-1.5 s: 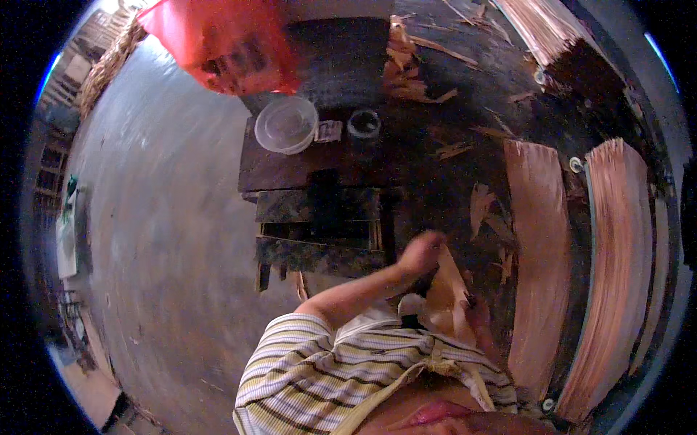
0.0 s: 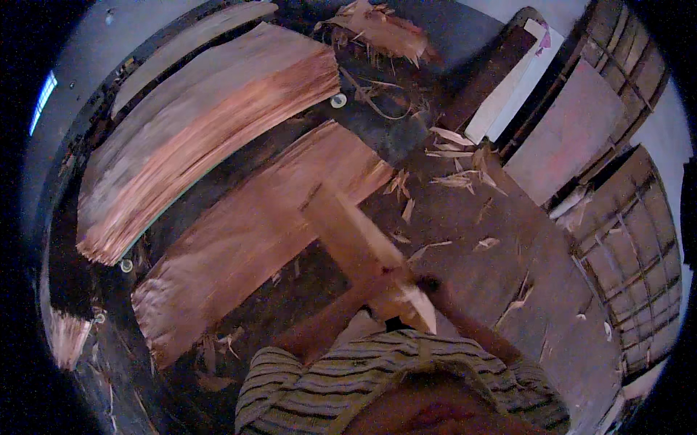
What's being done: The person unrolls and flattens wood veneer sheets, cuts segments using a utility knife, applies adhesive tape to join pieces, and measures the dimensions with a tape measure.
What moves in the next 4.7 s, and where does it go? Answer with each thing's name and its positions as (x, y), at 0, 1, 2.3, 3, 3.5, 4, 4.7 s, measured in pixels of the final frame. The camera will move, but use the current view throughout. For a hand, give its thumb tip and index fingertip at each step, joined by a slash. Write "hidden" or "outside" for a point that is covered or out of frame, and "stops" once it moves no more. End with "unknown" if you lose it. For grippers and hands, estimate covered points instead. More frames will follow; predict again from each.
light wood veneer sheet: (362, 248) (353, 78) (266, 11) (277, 15) (273, 10) (268, 9) (238, 6)
black utility knife: hidden (399, 80) (335, 22) (312, 4) outside outside outside
left hand: (398, 279)/(392, 277) (388, 75)/(388, 77) outside outside (243, 11)/(244, 12) (235, 18)/(236, 19) (212, 6)/(212, 7)
right hand: (420, 287)/(420, 282) (395, 81)/(394, 79) (329, 19)/(327, 21) (310, 3)/(310, 4) outside outside outside

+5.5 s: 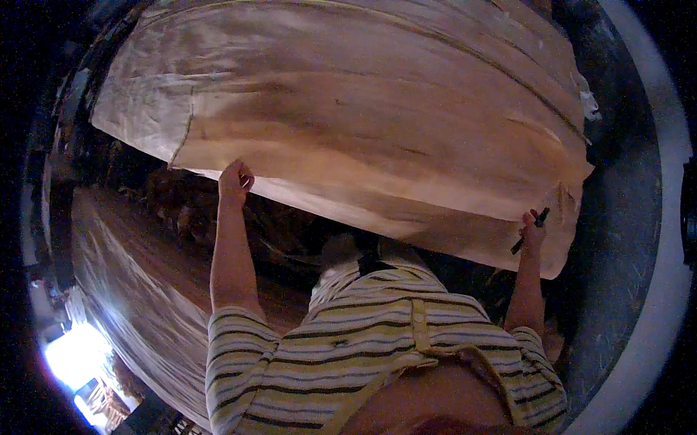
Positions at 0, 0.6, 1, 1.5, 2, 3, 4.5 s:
light wood veneer sheet: (376, 147) (392, 183) stops
black utility knife: (530, 231) (398, 181) (386, 181) (349, 149) (292, 141) (496, 260) (296, 105)
left hand: (238, 159)/(239, 166) (298, 138)/(293, 125) (260, 133)/(250, 116) (258, 134)/(250, 117) (264, 136)/(254, 119) (379, 172)/(368, 143) (261, 128)/(228, 111)
right hand: (527, 213)/(530, 210) (383, 176)/(383, 180) (361, 166)/(365, 178) (313, 140)/(318, 150) (286, 146)/(297, 141) (500, 271)/(498, 261) (275, 105)/(278, 103)

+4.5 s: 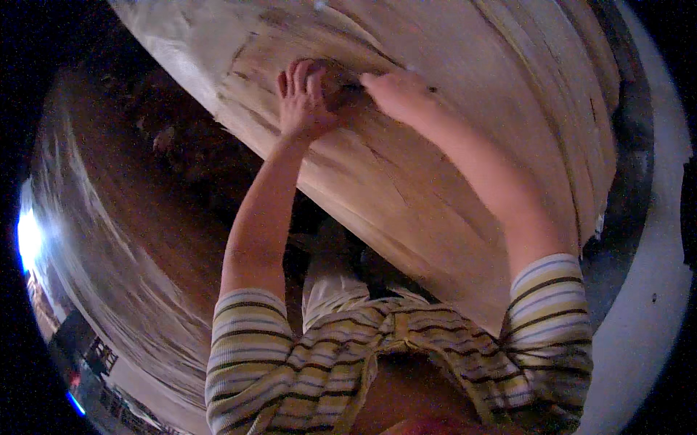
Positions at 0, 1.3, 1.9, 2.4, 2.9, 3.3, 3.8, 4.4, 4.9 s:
black utility knife: (376, 86) (465, 129) (510, 216) (471, 296) (459, 185) (468, 169) stops
thin veneer offcut strips: hidden hidden hidden hidden hidden (538, 230) (486, 309) (386, 243) (220, 117)
left hand: (348, 101)/(324, 66) (455, 146)/(456, 120) (453, 142)/(463, 125) (431, 131)/(443, 115) (425, 129)/(430, 112) (434, 137)/(433, 118) (429, 125)/(424, 109) (361, 58)/(368, 53) (212, 156)/(212, 154)
right hand: (373, 86)/(374, 84) (473, 127)/(471, 126) (507, 226)/(508, 225) (462, 300)/(466, 299) (459, 199)/(469, 185) (520, 207)/(530, 196) (474, 294)/(472, 286) (431, 186)/(437, 174) (435, 187)/(441, 173)

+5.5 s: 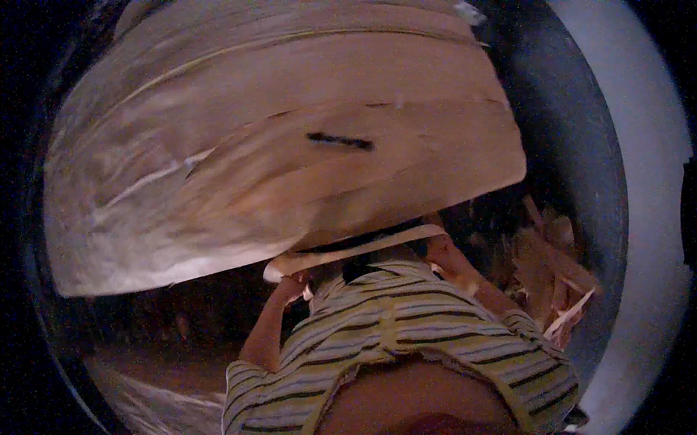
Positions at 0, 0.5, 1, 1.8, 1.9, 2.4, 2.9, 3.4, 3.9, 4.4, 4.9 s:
thin veneer offcut strips: (354, 250) (518, 243) (564, 186) (542, 123) (538, 123) hidden hidden hidden hidden hidden hidden
white adhesive tape strip: hidden hidden hidden hidden hidden hidden (489, 31) (489, 54) (469, 74) (468, 42) (495, 49)
left hand: (307, 281)/(308, 276) (497, 227)/(499, 226) (499, 133)/(496, 129) (497, 143)/(494, 140) (495, 148)/(492, 144) (509, 101)/(507, 100) (493, 37)/(490, 40) (493, 59)/(490, 62) (480, 81)/(472, 84) (478, 61)/(464, 60) (496, 58)/(493, 59)
right hand: (430, 254)/(440, 230) (508, 223)/(502, 211) (550, 204)/(550, 199) (540, 106)/(537, 100) (537, 106)/(533, 101) (484, 23)/(481, 19) (496, 30)/(490, 29) (495, 52)/(489, 53) (465, 63)/(459, 64) (472, 25)/(470, 27) (494, 37)/(494, 38)

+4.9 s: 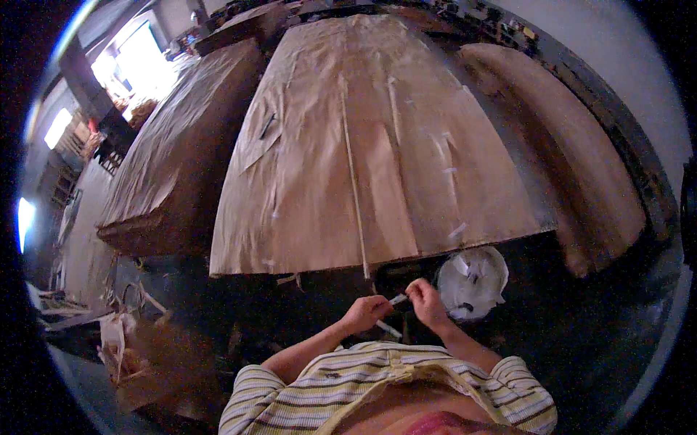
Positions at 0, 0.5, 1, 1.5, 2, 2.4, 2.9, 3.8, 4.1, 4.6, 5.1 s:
white adhesive tape strip: (397, 299) (286, 319) (200, 273) (141, 264) (163, 207) (198, 166) (238, 129) (275, 93) (283, 86) (269, 88) (271, 82)
left hand: (385, 304)/(388, 305) (281, 332)/(283, 333) (188, 316)/(187, 311) (140, 267)/(138, 267) (148, 211)/(148, 213) (190, 168)/(192, 166) (241, 122)/(244, 123) (280, 89)/(285, 82) (278, 85)/(282, 79) (274, 83)/(279, 77) (272, 84)/(276, 78)
right hand: (412, 286)/(413, 288) (285, 322)/(283, 321) (205, 258)/(203, 257) (142, 265)/(140, 253) (178, 203)/(180, 204) (218, 150)/(218, 151) (237, 130)/(239, 134) (284, 87)/(286, 90) (287, 83)/(290, 84) (278, 87)/(280, 82) (278, 76)/(278, 80)

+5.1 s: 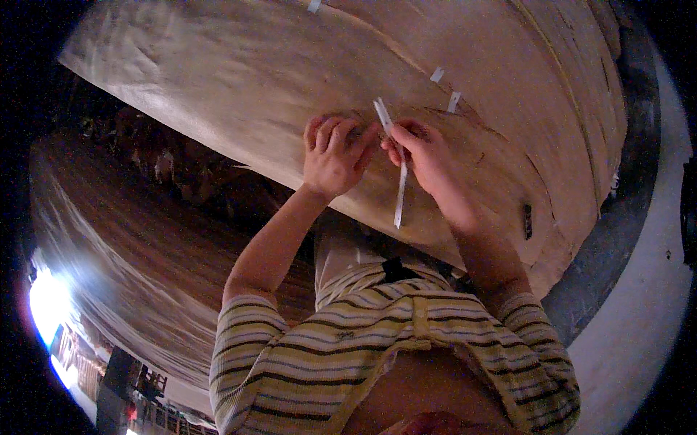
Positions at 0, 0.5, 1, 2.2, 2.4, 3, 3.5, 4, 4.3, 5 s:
white adhesive tape strip: (400, 161) (398, 167) (456, 179) (533, 182) (565, 199) (479, 266) (512, 252) (539, 260) (539, 265) (534, 258)
left hand: (370, 148)/(375, 128) (366, 145)/(376, 118) (408, 150)/(423, 126) (523, 187)/(543, 167) (518, 187)/(537, 166) (485, 273)/(504, 262) (499, 263)/(513, 250) (506, 270)/(522, 261) (524, 263)/(538, 259) (529, 244)/(540, 240)
right hand: (392, 128)/(389, 131) (382, 129)/(383, 130) (458, 150)/(450, 155) (537, 180)/(530, 178) (563, 210)/(564, 209) (487, 263)/(483, 260) (514, 255)/(508, 253) (535, 264)/(535, 261) (539, 270)/(538, 266) (531, 262)/(531, 267)

